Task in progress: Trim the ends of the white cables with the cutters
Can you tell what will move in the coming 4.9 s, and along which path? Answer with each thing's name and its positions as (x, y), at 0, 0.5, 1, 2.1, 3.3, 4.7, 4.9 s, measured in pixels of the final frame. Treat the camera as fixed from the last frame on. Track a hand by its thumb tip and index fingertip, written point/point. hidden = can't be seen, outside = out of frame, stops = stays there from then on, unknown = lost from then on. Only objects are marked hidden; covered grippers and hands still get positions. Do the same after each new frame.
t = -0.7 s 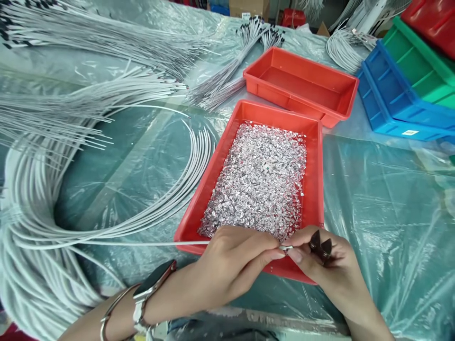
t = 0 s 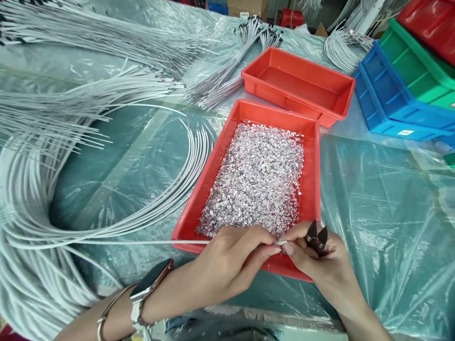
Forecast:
small dark cutters: (317, 240) (312, 238) (313, 241) (315, 249) (306, 261) (322, 247) (322, 236)
white cable: (139, 242) (127, 245) (120, 252) (121, 249) (127, 257) (133, 248) (133, 247)
left hand: (273, 246)/(273, 252) (269, 251)/(271, 272) (273, 238)/(267, 260) (280, 248)/(274, 272) (271, 276)/(258, 283) (266, 265)/(269, 282) (271, 273)/(268, 282)
right hand: (281, 243)/(281, 252) (279, 240)/(279, 250) (279, 241)/(273, 242) (279, 249)/(275, 259) (270, 265)/(264, 281) (290, 240)/(280, 241) (293, 227)/(285, 225)

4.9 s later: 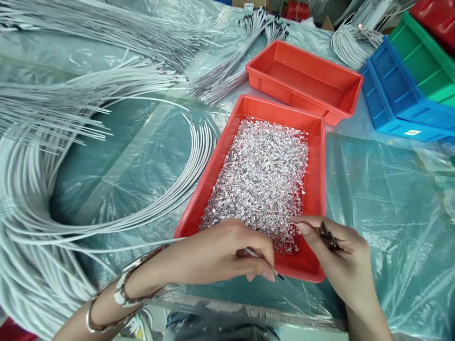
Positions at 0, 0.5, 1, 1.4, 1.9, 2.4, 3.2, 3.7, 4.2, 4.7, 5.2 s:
small dark cutters: (328, 238) (328, 246) (322, 259) (322, 262) (324, 262) (329, 247) (328, 228) (327, 229) (326, 230) (309, 246) (302, 242)
white cable: (136, 245) (129, 250) (125, 250) (127, 249) (130, 249) (134, 249) hidden hidden hidden hidden hidden
white cable: hidden hidden hidden hidden hidden hidden hidden hidden (152, 206) (102, 262) (129, 236)
left hand: (277, 273)/(273, 283) (282, 272)/(281, 278) (282, 263)/(272, 279) (283, 260)/(269, 278) (282, 261)/(275, 269) (280, 247)/(277, 267) unknown
right hand: (299, 227)/(291, 225) (298, 242)/(295, 242) (286, 258)/(281, 264) (288, 258)/(282, 270) (293, 252)/(288, 266) (298, 233)/(308, 256) (302, 221)/(308, 227) (299, 224)/(308, 223) (300, 223)/(309, 232) (284, 238)/(293, 252) (300, 240)/(281, 233)

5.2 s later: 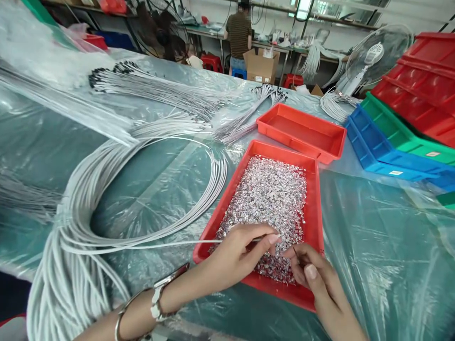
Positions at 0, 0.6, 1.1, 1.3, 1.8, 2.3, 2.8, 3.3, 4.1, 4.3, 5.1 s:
small dark cutters: (301, 264) (289, 259) (290, 258) (292, 258) (286, 257) (284, 257) (284, 254) (295, 257) (313, 260) (314, 259) (310, 257)
white cable: (169, 244) (174, 240) (177, 242) (176, 243) (178, 246) (180, 249) (180, 250) (179, 248) (181, 252) stops
left hand: (277, 238)/(273, 256) (279, 247)/(280, 260) (275, 249)/(278, 257) (274, 253)/(277, 258) (271, 256)/(278, 253) (269, 261)/(276, 250) (270, 270)/(276, 254) (268, 256)/(274, 253) (266, 265)/(276, 256) (267, 268)/(277, 257) (275, 268)/(279, 268)
right hand: (299, 260)/(284, 257) (291, 252)/(282, 270) (292, 252)/(281, 257) (295, 251)/(283, 250) (290, 247)/(276, 248) (284, 251)/(272, 246) (284, 253)/(274, 248) (295, 256)/(285, 249) (284, 260)/(284, 267) stops

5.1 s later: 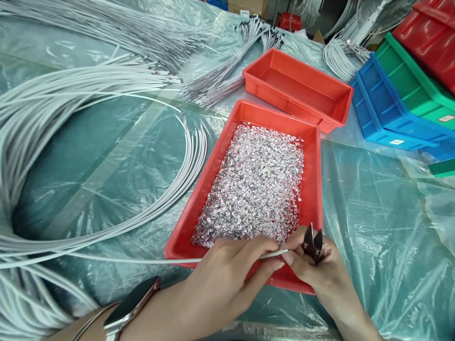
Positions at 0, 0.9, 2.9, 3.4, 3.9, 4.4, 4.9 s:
small dark cutters: (313, 245) (310, 245) (356, 230) (352, 232) (345, 235) (315, 260) (301, 239)
white cable: (141, 260) (144, 259) outside hidden hidden hidden hidden
white cable: hidden hidden hidden (161, 204) (152, 225) (85, 292) (115, 264)
left hand: (272, 261)/(276, 260) (266, 260)/(270, 284) outside (213, 148)/(207, 140) (226, 138)/(224, 141) (291, 233)/(274, 250) (291, 241)/(278, 258)
right hand: (281, 252)/(286, 260) (277, 253)/(287, 264) (329, 224)/(332, 238) (331, 225)/(327, 235) (322, 228)/(318, 240) (292, 247)/(286, 248) (306, 240)/(285, 246)

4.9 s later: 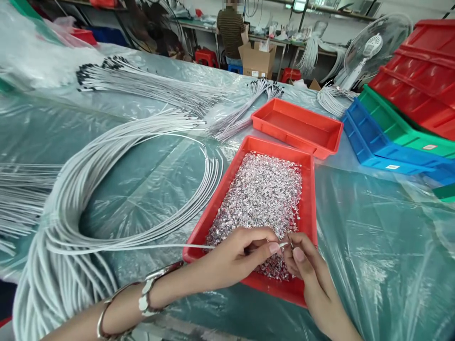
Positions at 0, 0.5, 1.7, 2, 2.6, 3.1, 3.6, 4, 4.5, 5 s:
small dark cutters: (292, 246) (285, 247) (285, 251) (284, 254) (310, 260) stops
white cable: (158, 246) (161, 245) (163, 247) (166, 243) (167, 244) (168, 244) (169, 245) stops
left hand: (281, 245)/(272, 262) (278, 246)/(274, 263) (274, 256)/(270, 267) (271, 250)/(269, 266) (273, 258)/(271, 270) (275, 261)/(267, 275) (275, 261)/(267, 275) (276, 262)/(272, 277) (277, 262)/(272, 278) (278, 259)/(266, 282)
right hand: (294, 245)/(280, 254) (289, 246)/(276, 239) (282, 249)/(270, 246) (280, 254)/(268, 249) (284, 253)/(280, 260) (281, 262)/(283, 263) (281, 263)/(285, 267) (280, 262)/(282, 271) (282, 262)/(282, 269) (284, 258)/(281, 263)

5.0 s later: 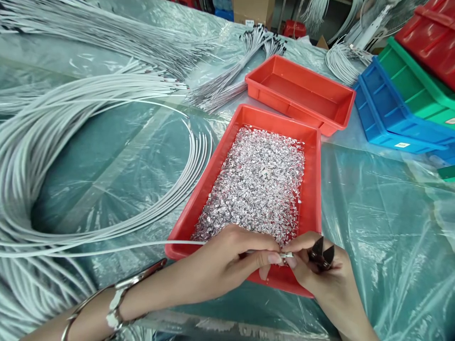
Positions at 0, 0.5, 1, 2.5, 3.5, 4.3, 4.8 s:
small dark cutters: (321, 255) (323, 270) (317, 263) (324, 237) (324, 249) (315, 255) (311, 253)
white cable: hidden hidden hidden hidden (61, 321) (133, 275) (128, 275)
left hand: (281, 256)/(266, 282) (282, 282)/(282, 304) (279, 301)/(281, 319) (131, 201)/(108, 211) (296, 255)/(285, 278) (292, 246)/(285, 261) (292, 242)/(290, 251)
right hand: (286, 251)/(284, 259) (287, 272)/(277, 285) (281, 262)/(276, 272) (298, 229)/(296, 231) (295, 238)/(293, 248) (293, 252)/(286, 255) (288, 250)/(287, 246)

